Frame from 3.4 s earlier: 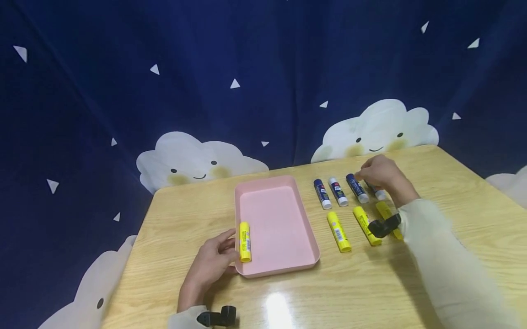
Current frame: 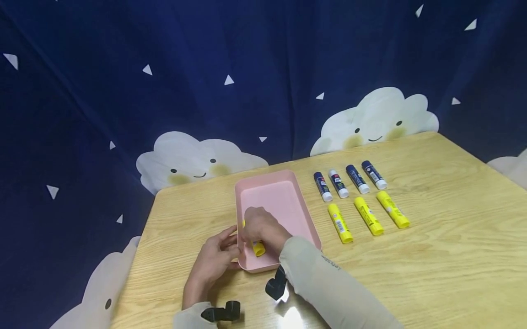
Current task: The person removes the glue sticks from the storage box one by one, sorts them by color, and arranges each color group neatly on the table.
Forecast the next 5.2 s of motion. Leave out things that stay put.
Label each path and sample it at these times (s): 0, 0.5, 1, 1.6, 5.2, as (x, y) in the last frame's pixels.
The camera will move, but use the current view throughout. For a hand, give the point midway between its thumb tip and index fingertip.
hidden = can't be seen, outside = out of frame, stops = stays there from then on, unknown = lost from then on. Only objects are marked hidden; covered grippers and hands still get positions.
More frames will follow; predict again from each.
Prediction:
yellow glue stick: (254, 239) (258, 234) (270, 224) (297, 207) hidden
right hand: (250, 235) (254, 229) (267, 219) (293, 204) unknown

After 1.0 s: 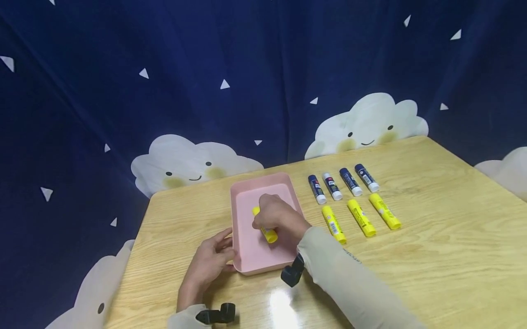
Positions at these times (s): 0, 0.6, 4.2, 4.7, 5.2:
yellow glue stick: (265, 226) (292, 208) hidden (402, 207) (402, 207)
left hand: (237, 239) (237, 240) (237, 239) (237, 240) (222, 228)
right hand: (263, 221) (288, 205) unknown

